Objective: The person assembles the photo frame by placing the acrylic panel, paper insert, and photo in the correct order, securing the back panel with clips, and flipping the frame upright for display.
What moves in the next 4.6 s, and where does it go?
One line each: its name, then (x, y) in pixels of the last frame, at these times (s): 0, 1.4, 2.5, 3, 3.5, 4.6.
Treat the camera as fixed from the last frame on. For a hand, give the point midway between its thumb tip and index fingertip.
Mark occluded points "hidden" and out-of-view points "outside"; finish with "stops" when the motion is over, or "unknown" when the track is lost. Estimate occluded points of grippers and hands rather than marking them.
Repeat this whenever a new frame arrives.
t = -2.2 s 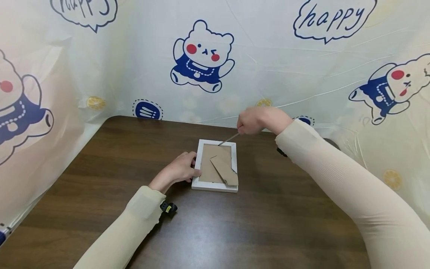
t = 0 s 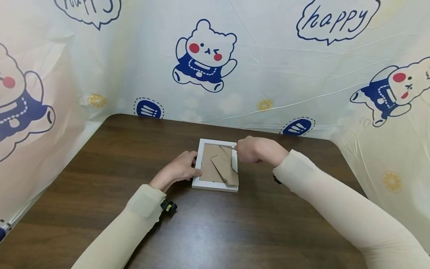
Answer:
screwdriver with black handle: (234, 149) (232, 155) (232, 160) stops
right hand: (235, 156) (233, 164) (234, 170) stops

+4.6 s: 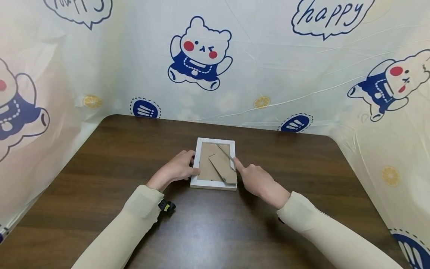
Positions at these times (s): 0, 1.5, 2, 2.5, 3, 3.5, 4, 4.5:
screwdriver with black handle: (232, 159) (238, 154) (234, 161) (229, 163) (225, 164) (222, 167) (218, 170) (213, 169)
right hand: (235, 167) (241, 160) (235, 164) (229, 166) (227, 167) (228, 167) (226, 172) (220, 177)

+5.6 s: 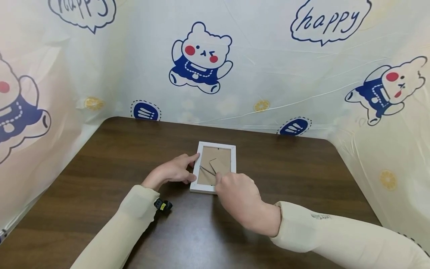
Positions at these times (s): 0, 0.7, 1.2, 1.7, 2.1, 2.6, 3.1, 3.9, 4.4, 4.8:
right hand: (223, 185) (220, 192) (217, 193) (221, 190) (223, 188) (223, 188) (223, 188) (220, 187) (222, 190) (217, 195)

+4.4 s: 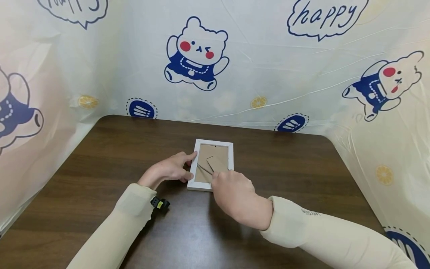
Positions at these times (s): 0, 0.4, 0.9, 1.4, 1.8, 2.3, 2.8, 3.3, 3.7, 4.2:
screwdriver with black handle: (212, 175) (209, 175) (213, 170) (220, 166) (222, 164) stops
right hand: (219, 188) (214, 193) (220, 182) (216, 169) (219, 166) (224, 166) stops

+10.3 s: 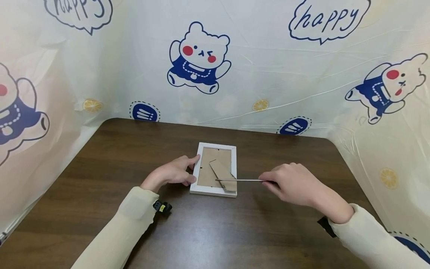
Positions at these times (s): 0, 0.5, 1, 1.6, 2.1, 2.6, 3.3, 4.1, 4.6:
screwdriver with black handle: (251, 180) (248, 184) (247, 185) (247, 186) (246, 187) (244, 182) (244, 180) (242, 176) (241, 177)
right hand: (256, 184) (255, 188) (252, 188) (253, 188) (258, 190) (258, 185) (251, 181) (248, 178) (248, 179)

